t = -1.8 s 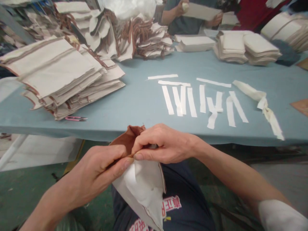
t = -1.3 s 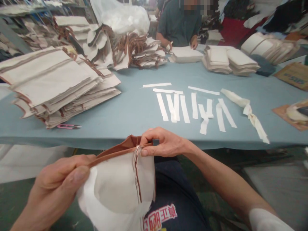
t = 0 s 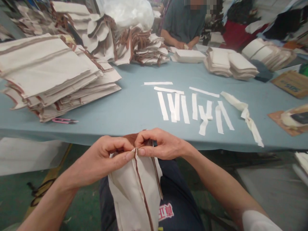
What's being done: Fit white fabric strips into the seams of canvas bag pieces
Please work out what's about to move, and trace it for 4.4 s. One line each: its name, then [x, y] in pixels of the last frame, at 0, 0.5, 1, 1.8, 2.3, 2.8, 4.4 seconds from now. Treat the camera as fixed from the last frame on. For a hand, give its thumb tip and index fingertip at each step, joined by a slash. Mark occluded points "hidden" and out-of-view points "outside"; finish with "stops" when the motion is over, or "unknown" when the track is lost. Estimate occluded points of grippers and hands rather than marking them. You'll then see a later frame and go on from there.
cream canvas bag piece with brown lining: [136, 186] [133, 193] [132, 194] [136, 190] [134, 191] [134, 197] [141, 193]
left hand: [135, 154]/[129, 164] [131, 160]/[128, 172] [127, 163]/[123, 176] [115, 160]/[119, 171] [113, 163]/[124, 154] [123, 168]/[122, 178] [106, 162]/[103, 174]
right hand: [134, 159]/[140, 153] [133, 162]/[140, 159] [130, 168]/[137, 164] [131, 161]/[135, 161] [131, 166]/[135, 165] [135, 168]/[137, 169] [144, 171]/[154, 162]

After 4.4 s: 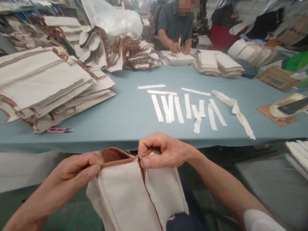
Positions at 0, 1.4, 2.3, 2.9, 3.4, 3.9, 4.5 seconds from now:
cream canvas bag piece with brown lining: [137, 194] [144, 174] [149, 185] [145, 187] [134, 187] [131, 194] [149, 188]
left hand: [101, 167]/[100, 179] [120, 165]/[125, 176] unknown
right hand: [136, 170]/[148, 162] [137, 162]/[139, 160] [139, 161]/[140, 164] [132, 175]/[141, 173] [118, 175]/[140, 161] [132, 179]/[136, 172] [132, 182]/[139, 159]

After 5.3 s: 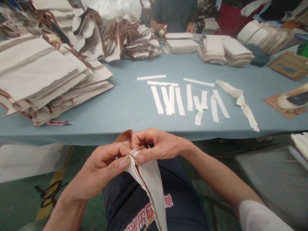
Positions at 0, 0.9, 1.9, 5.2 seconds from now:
cream canvas bag piece with brown lining: [145, 176] [141, 181] [142, 177] hidden
left hand: [132, 159]/[129, 171] [129, 162]/[124, 174] [129, 155]/[125, 165] unknown
right hand: [129, 176]/[141, 153] [123, 168]/[141, 159] [128, 157]/[137, 154] [152, 95]/[156, 94]

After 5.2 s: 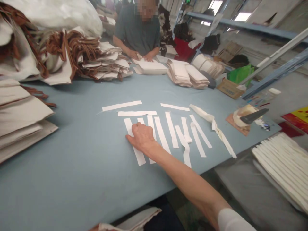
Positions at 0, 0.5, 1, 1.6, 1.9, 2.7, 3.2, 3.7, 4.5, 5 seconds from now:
white fabric strip: [135, 144] [135, 142] [106, 190] hidden hidden hidden hidden hidden outside outside
right hand: [127, 134]/[133, 131] [126, 129]/[131, 123] [110, 168]/[113, 172] unknown

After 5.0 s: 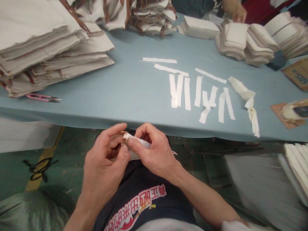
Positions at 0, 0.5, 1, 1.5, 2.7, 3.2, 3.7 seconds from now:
cream canvas bag piece with brown lining: [134, 150] [140, 168] [139, 180] [138, 182] [141, 170] stops
white fabric strip: [141, 142] [145, 167] [149, 180] [147, 181] [146, 178] [147, 177] [151, 179]
left hand: [128, 142]/[123, 127] [128, 152]/[134, 138] [119, 151]/[135, 132] [105, 150]/[118, 140] [116, 149]/[131, 152] [119, 150]/[129, 155] [118, 154]/[127, 149]
right hand: [125, 140]/[136, 141] [129, 140]/[138, 152] [116, 163]/[123, 139] [123, 149]/[137, 150] [136, 148]/[140, 155] [128, 151]/[137, 156] [130, 160]/[144, 156]

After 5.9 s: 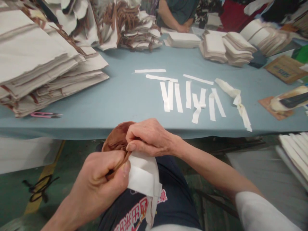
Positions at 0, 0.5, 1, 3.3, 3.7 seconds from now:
cream canvas bag piece with brown lining: [139, 171] [114, 168] [93, 167] hidden hidden
white fabric strip: [142, 181] [114, 165] [92, 152] hidden hidden
cream canvas bag piece with brown lining: [29, 49] [29, 49] [29, 49] outside [10, 94]
right hand: [125, 147]/[128, 146] [130, 125]/[128, 135] [91, 169]/[100, 145] [108, 129]/[110, 130] unknown

